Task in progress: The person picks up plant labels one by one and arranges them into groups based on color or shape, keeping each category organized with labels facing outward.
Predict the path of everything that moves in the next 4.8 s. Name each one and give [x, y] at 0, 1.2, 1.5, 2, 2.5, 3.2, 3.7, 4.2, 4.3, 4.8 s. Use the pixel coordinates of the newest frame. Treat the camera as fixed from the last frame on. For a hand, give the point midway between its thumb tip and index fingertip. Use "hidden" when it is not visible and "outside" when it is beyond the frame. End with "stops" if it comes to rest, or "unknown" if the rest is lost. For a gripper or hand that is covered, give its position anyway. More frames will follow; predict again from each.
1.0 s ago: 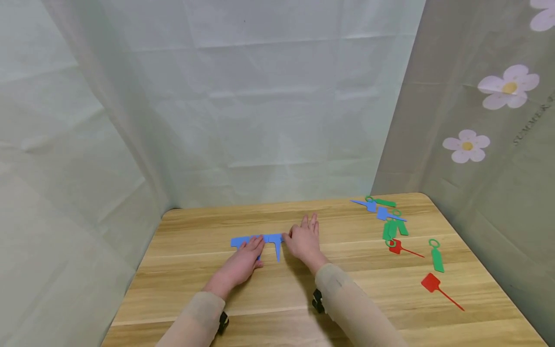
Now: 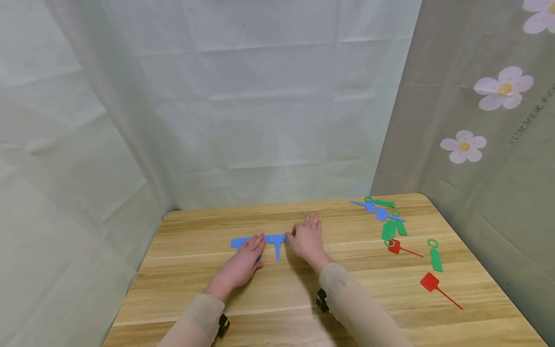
left hand: [254, 252] [273, 250] stops
right hand: [281, 237] [307, 237] [305, 237] [302, 236] [305, 238] [306, 239] [315, 236] [342, 229] [348, 227] [370, 223]

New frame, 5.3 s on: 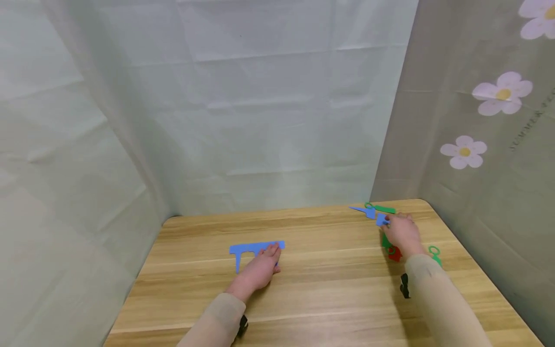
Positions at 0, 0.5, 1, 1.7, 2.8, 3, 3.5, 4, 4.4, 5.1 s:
blue T-shaped plant label: [382, 221] [383, 221] [381, 221] [381, 219] [381, 219] [380, 218] [380, 218] [380, 221] [375, 213] [340, 230]
right hand: [376, 223] [378, 220] [376, 216] [377, 217] [380, 218] [380, 218] [380, 216] [377, 215] [371, 209] [340, 226]

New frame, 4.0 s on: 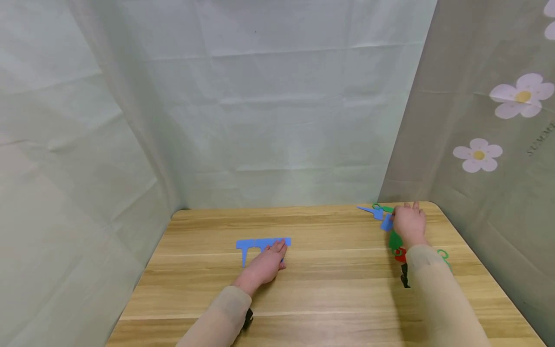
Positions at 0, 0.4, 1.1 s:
blue T-shaped plant label: [388, 223] [383, 215] [347, 230]
right hand: [385, 217] [379, 210] [346, 226]

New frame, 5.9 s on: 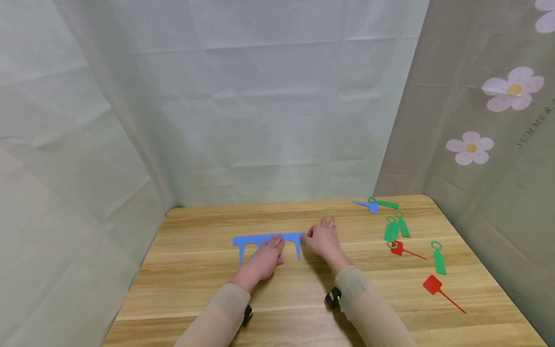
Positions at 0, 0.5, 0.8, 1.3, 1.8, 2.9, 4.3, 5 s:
right hand: [296, 240] [297, 239] [297, 239] [297, 238] [297, 237] [324, 234] [332, 232] [354, 220]

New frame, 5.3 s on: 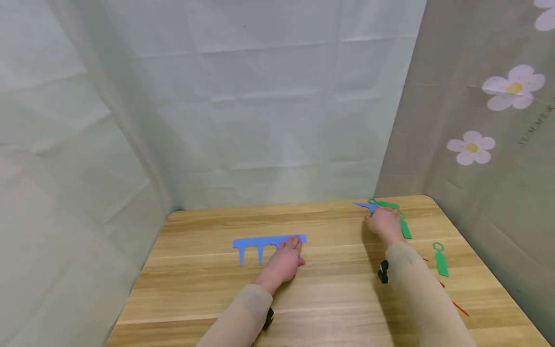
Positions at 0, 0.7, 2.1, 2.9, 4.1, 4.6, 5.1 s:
blue T-shaped plant label: [371, 206] [373, 207] [365, 212] [365, 213] [366, 216] [357, 218] [350, 224]
right hand: [364, 215] [366, 206] [362, 211] [362, 212] [362, 219] [355, 219] [347, 222]

